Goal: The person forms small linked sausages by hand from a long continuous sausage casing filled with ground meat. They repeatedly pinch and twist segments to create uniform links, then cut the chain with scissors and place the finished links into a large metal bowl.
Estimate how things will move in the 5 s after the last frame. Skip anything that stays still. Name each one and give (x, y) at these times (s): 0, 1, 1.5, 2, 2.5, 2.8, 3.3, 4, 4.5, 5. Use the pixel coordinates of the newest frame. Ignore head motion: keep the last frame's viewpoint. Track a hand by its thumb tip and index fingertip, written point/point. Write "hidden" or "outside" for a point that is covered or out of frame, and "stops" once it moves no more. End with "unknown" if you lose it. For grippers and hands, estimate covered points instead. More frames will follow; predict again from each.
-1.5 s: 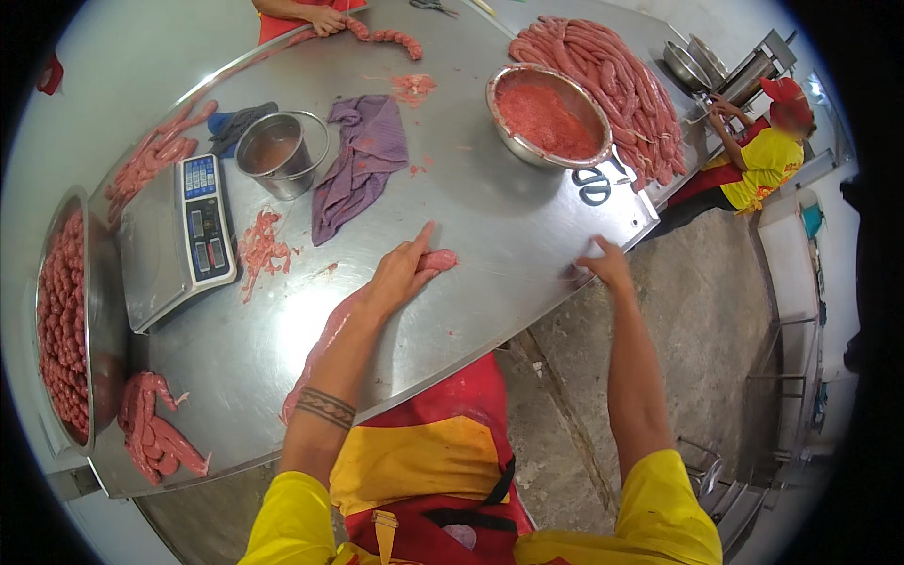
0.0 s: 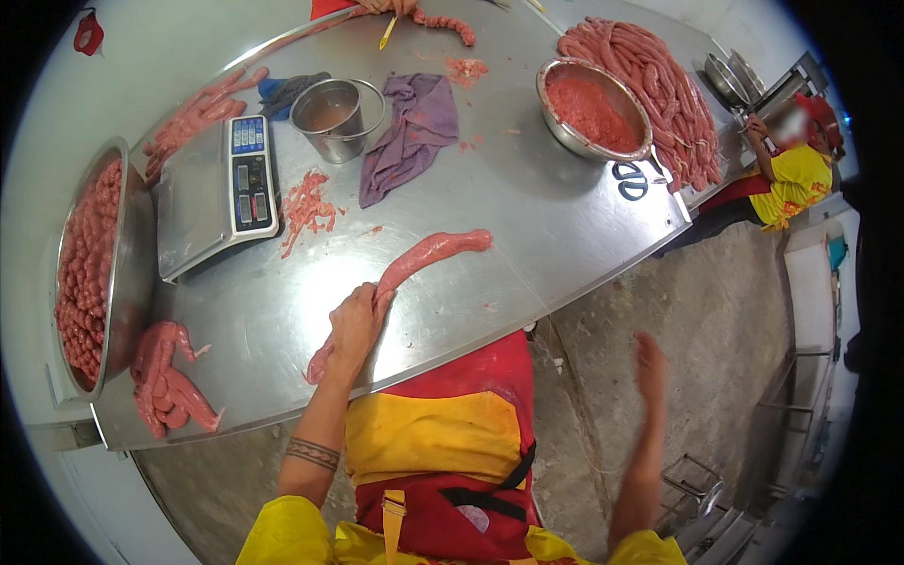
short sausage tied into round links: (391, 278) (398, 272) (391, 281) (391, 285) (451, 241) (445, 245) (447, 251) (416, 263) (430, 259) (409, 273)
thin white string: hidden (548, 274) (562, 261) (543, 329) hidden hidden hidden hidden hidden hidden
left hand: (388, 296)/(371, 298) (488, 253)/(488, 240) (472, 249)/(474, 207) (470, 243)/(465, 230) (448, 259)/(470, 231) (447, 254)/(438, 223) (441, 273)/(452, 259) (423, 265)/(417, 252) (415, 288)/(425, 257) (411, 278)/(401, 273)
right hand: (631, 361)/(636, 346) (618, 322)/(629, 305) (626, 256)/(632, 238) (600, 406)/(596, 393) (664, 300)/(666, 287) (447, 293)/(446, 261) (653, 422)/(658, 410) (559, 409)/(560, 383) (657, 325)/(664, 303) (552, 427)/(545, 397)

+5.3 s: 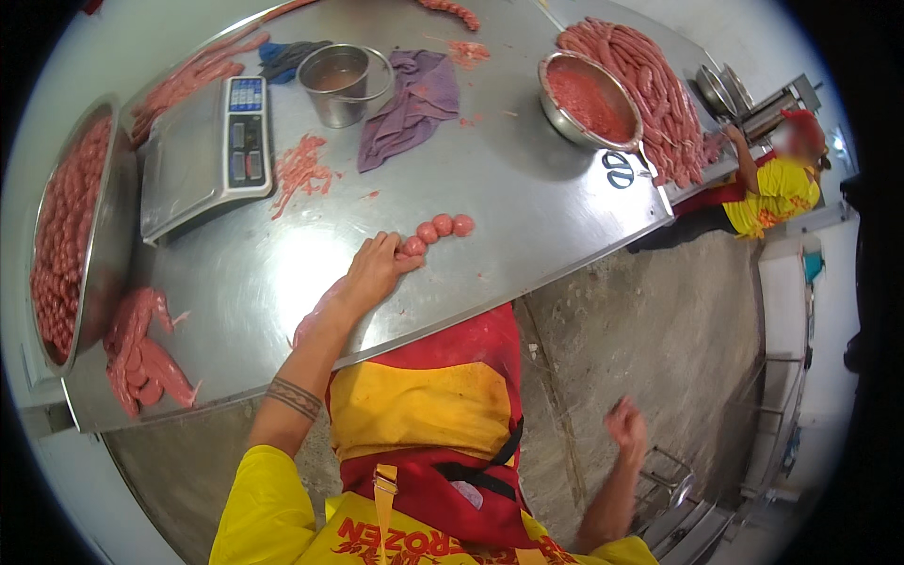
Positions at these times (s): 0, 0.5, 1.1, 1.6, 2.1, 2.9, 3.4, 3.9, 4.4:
short sausage tied into round links: (415, 246) (392, 260) (406, 250) (392, 264) (416, 226) (401, 235) (428, 221) (434, 219) (450, 212)
thin white string: hidden hidden (497, 348) (471, 341) (471, 341) hidden hidden hidden hidden
left hand: (407, 272)/(418, 256) (383, 266)/(371, 246) (380, 295)/(395, 274) (313, 276)/(318, 283) (351, 305)/(317, 281) (369, 272)/(354, 255) (367, 282)/(370, 275) (368, 292)/(352, 267) (429, 243)/(447, 234)
right hand: (622, 401)/(622, 394) (401, 309)/(395, 274) (634, 399)/(631, 389) (458, 257)/(457, 225) (444, 143)/(440, 127) (381, 205)/(387, 192) (369, 257)/(364, 229) (438, 252)/(447, 230) (606, 342)/(613, 323)

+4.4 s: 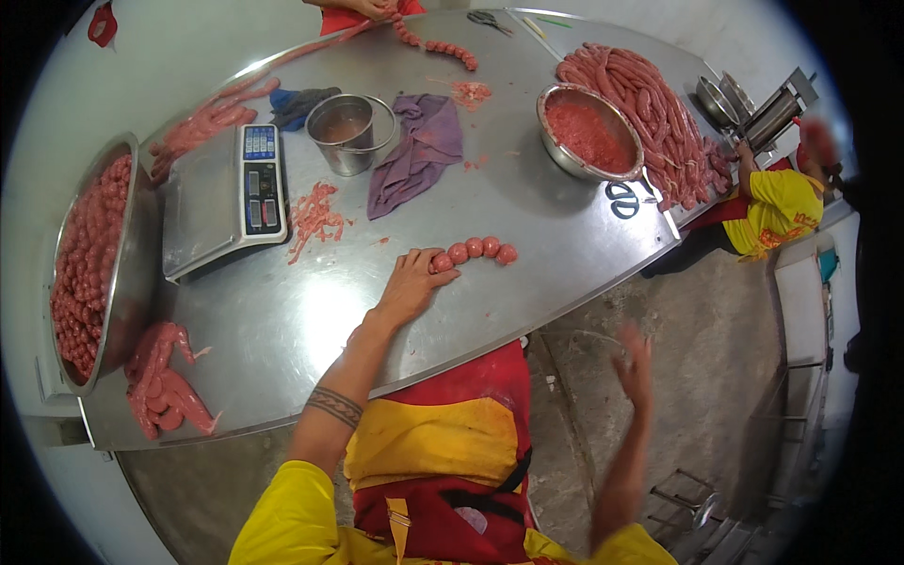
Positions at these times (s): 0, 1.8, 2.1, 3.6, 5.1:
short sausage tied into round links: (458, 254) (439, 274) (448, 274) (447, 262) (454, 248)
left hand: (439, 285)/(456, 275) (420, 303)/(417, 303) (416, 304)/(418, 305) (392, 315)/(397, 329) (410, 278)/(393, 245)
right hand: (617, 372)/(624, 352) (442, 353)/(442, 315) (672, 403)/(674, 388) (427, 281)/(420, 277) (640, 247)/(643, 239)

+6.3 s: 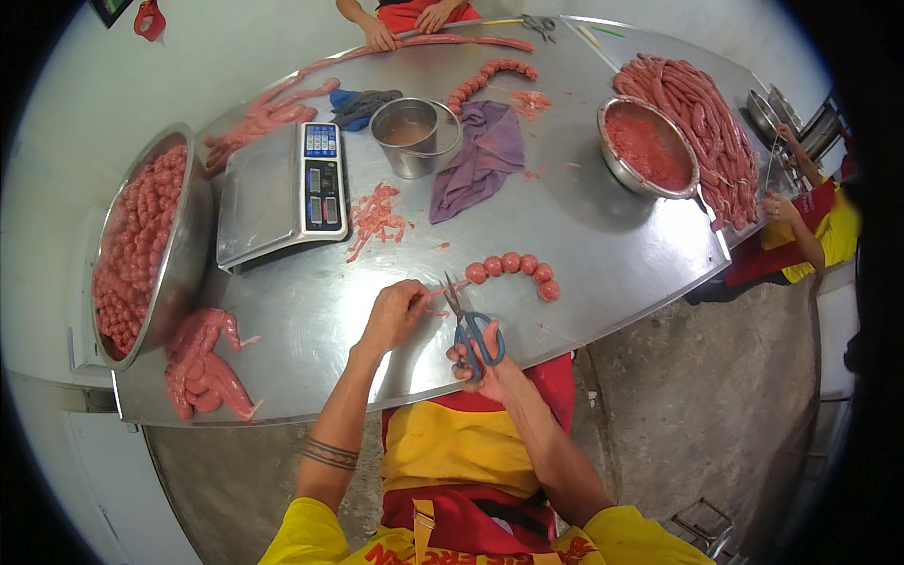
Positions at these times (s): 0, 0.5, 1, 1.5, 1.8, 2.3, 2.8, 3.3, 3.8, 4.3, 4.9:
short sausage tied into round links: (514, 264) (517, 265) (517, 265) (517, 265) (517, 265) (518, 266) (527, 267) (601, 293) (594, 277) stops
blue-handled scissors: (470, 332) (597, 278) (681, 235) stops
thin white string: hidden hidden hidden (491, 394) (531, 388) (584, 377) (545, 393) hidden hidden hidden hidden
sausage casing offcut: (434, 298) (366, 219) hidden hidden hidden hidden hidden hidden hidden hidden hidden
left hand: (426, 295)/(424, 295) (376, 237)/(374, 229) (433, 316)/(430, 301) (481, 342)/(492, 337) (466, 294)/(460, 280) (486, 309)/(489, 301) (496, 315)/(497, 301) (592, 299)/(593, 285) (411, 132)/(408, 132) (423, 116)/(421, 113) (212, 318)/(200, 318)
right hand: (497, 323)/(466, 352) (587, 291)/(590, 289) (598, 308)/(610, 312) (506, 402)/(512, 396) (515, 325)/(509, 325) (608, 394)/(602, 392) (603, 474)/(598, 464) (630, 280)/(639, 259) (687, 250)/(691, 238) (613, 292)/(613, 271) (572, 282)/(571, 272)

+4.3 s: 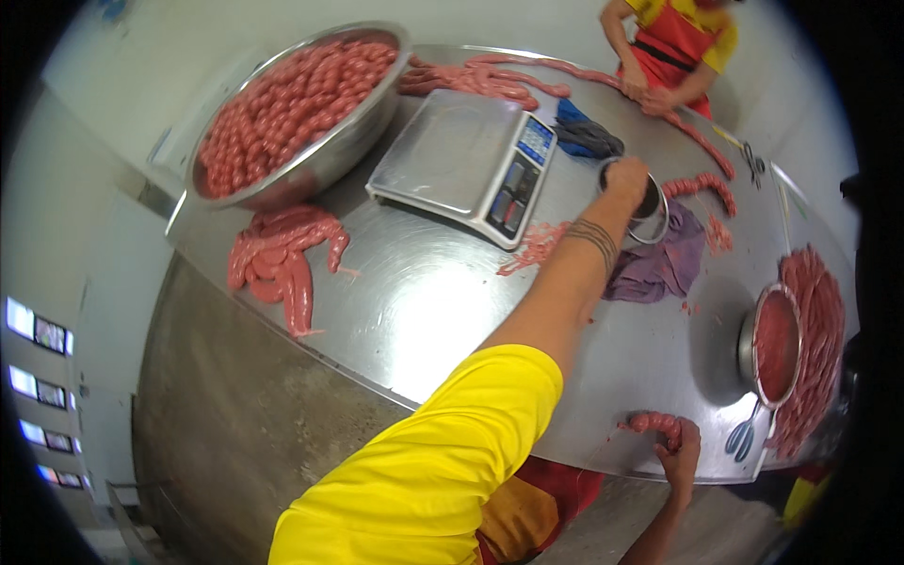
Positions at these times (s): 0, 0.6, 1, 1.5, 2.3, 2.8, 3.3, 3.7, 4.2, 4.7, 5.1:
long filled sausage casing: hidden (286, 233) (281, 249) (236, 172) (503, 353) (466, 393) (493, 324) (477, 384) (478, 368) (481, 368) (467, 362)
thin white string: hidden hidden hidden hidden (586, 486) (600, 467) stops
left hand: (634, 185)/(633, 180) (322, 221)/(311, 212) (303, 249)/(294, 243) (248, 179)/(263, 165) (447, 353)/(448, 324) (355, 349)/(363, 336) (426, 350)/(429, 333) (385, 380)/(391, 374) (375, 382)/(375, 372) (344, 366)/(345, 361) (318, 349)/(318, 347)
right hand: (667, 443)/(680, 426) (650, 417)/(656, 408) (566, 397)/(568, 396) (560, 401)/(562, 400) (597, 439)/(605, 428) (629, 373)/(634, 363) (637, 377)/(648, 352) (388, 378)/(384, 354) (387, 343)/(405, 357) (413, 331)/(428, 348) (442, 332)/(451, 342)

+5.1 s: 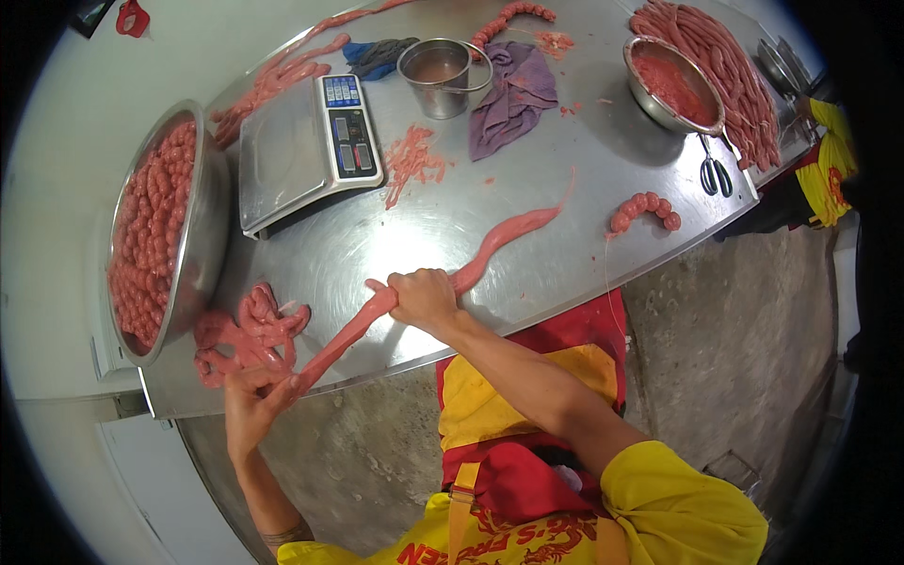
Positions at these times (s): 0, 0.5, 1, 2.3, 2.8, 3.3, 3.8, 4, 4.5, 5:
long filled sausage casing: (417, 294) (403, 285) (396, 282) (411, 327) (406, 314) (378, 239) (385, 236) stops
left hand: (293, 379)/(293, 378) (265, 390)/(263, 391) (264, 370)/(266, 373) (393, 354)/(395, 338) (376, 331)/(367, 318) (483, 209)/(482, 184) (503, 219)/(497, 188) (481, 205)/(469, 178) (509, 244)/(489, 202) (465, 241)/(493, 245)
right hand: (382, 290)/(398, 292) (394, 277)/(406, 278) (425, 257)/(446, 259) (432, 284)/(443, 284) (490, 269)/(492, 256) (520, 268)/(515, 266) (529, 279)/(522, 278) (522, 288)/(518, 294) (525, 289)/(524, 299) (517, 311)/(508, 317)

